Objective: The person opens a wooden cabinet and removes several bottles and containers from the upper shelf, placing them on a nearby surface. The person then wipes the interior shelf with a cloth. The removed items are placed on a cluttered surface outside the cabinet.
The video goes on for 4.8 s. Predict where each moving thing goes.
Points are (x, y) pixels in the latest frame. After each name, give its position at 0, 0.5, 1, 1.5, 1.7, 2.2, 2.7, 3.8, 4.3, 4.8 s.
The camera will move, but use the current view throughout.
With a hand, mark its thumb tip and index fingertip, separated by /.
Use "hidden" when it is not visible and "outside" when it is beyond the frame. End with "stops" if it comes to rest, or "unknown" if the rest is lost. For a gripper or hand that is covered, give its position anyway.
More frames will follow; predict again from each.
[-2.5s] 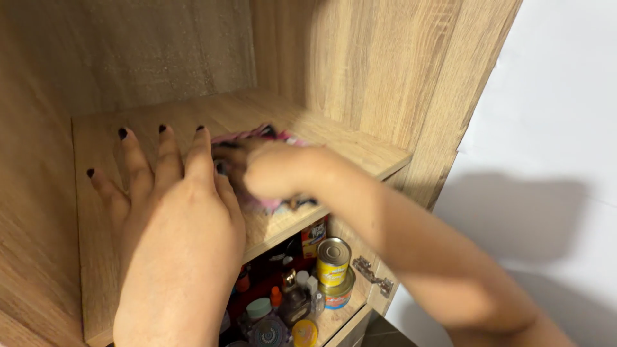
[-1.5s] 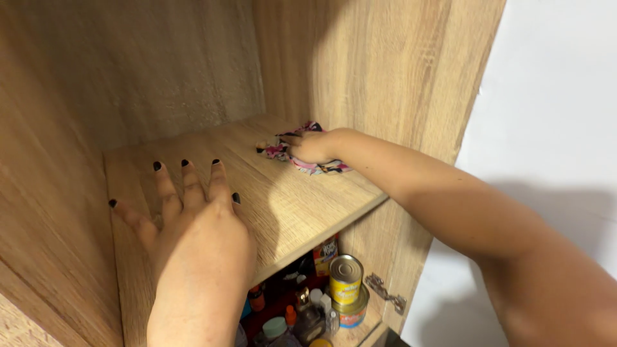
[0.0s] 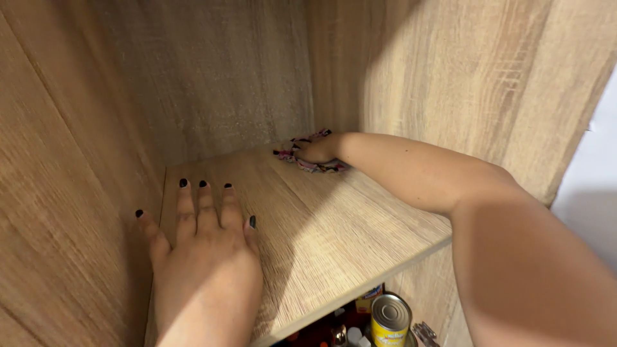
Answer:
pink floral cloth: (310, 154) (299, 146) (245, 168) (293, 147) (264, 157) (192, 168) (196, 177) (297, 333) (365, 238) (347, 175)
left hand: (247, 229)/(224, 189) (244, 224)/(222, 183) (245, 225)/(222, 188) (232, 227)/(214, 184) (230, 224)/(208, 178) (220, 224)/(192, 182) (216, 219)/(183, 176) (249, 288)/(243, 214) (273, 252)/(251, 204) (267, 255)/(241, 208)
right hand: (294, 156)/(296, 142) (282, 149)/(288, 137) (224, 174)/(223, 162) (268, 150)/(276, 138) (232, 161)/(242, 147) (175, 187)/(177, 175) (193, 211)/(194, 198) outside/(209, 340) (332, 250)/(312, 218) (324, 177)/(318, 163)

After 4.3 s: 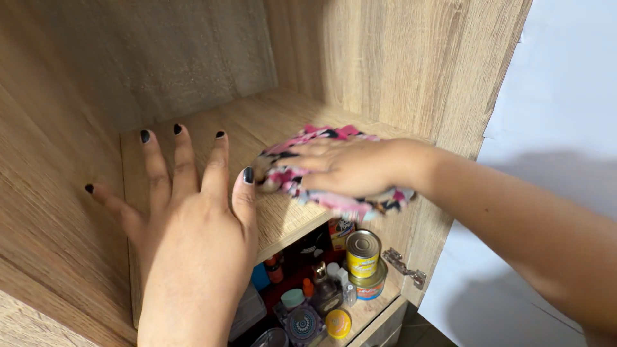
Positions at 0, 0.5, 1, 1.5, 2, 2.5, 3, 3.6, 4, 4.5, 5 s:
pink floral cloth: (333, 171) (314, 124) (272, 114) (163, 143) (175, 160) (264, 215) (280, 166) outside (382, 62) outside outside
left hand: (242, 181)/(215, 141) (238, 188)/(206, 148) (232, 184)/(193, 147) (221, 169)/(177, 125) (220, 177)/(172, 136) (237, 185)/(206, 134) (389, 169)/(358, 116) (390, 92)/(356, 46) (375, 96)/(339, 54) (381, 99)/(329, 49) (380, 88)/(337, 30)
right hand: (303, 184)/(282, 161) (291, 128)/(285, 117) (253, 114)/(254, 106) (158, 155)/(143, 144) (160, 196)/(143, 186) (230, 255)/(207, 242) (328, 197)/(303, 172) (385, 36)/(366, 9) (379, 107)/(362, 92) (361, 33)/outside outside

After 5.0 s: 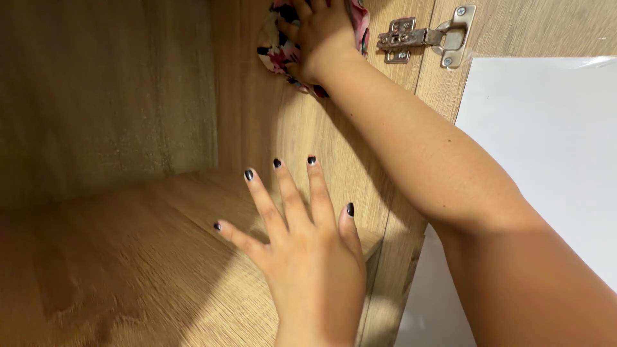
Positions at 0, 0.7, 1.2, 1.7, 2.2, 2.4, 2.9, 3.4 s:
pink floral cloth: (310, 39) (305, 59) (258, 37) (242, 86) (228, 37) (228, 49) (251, 128) (282, 155)
left hand: (347, 212)/(310, 158) (310, 157)/(300, 106) (282, 161)/(275, 109) (275, 163)/(263, 112) (263, 163)/(241, 117) (263, 163)/(239, 118) (270, 153)/(238, 105) (248, 158)/(221, 119)
right hand: (289, 72)/(281, 23) (281, 95)/(270, 56) (243, 79)/(234, 36) (229, 120)/(220, 86) (220, 77)/(209, 39) (228, 85)/(211, 50) (235, 155)/(226, 134) (277, 182)/(271, 171)

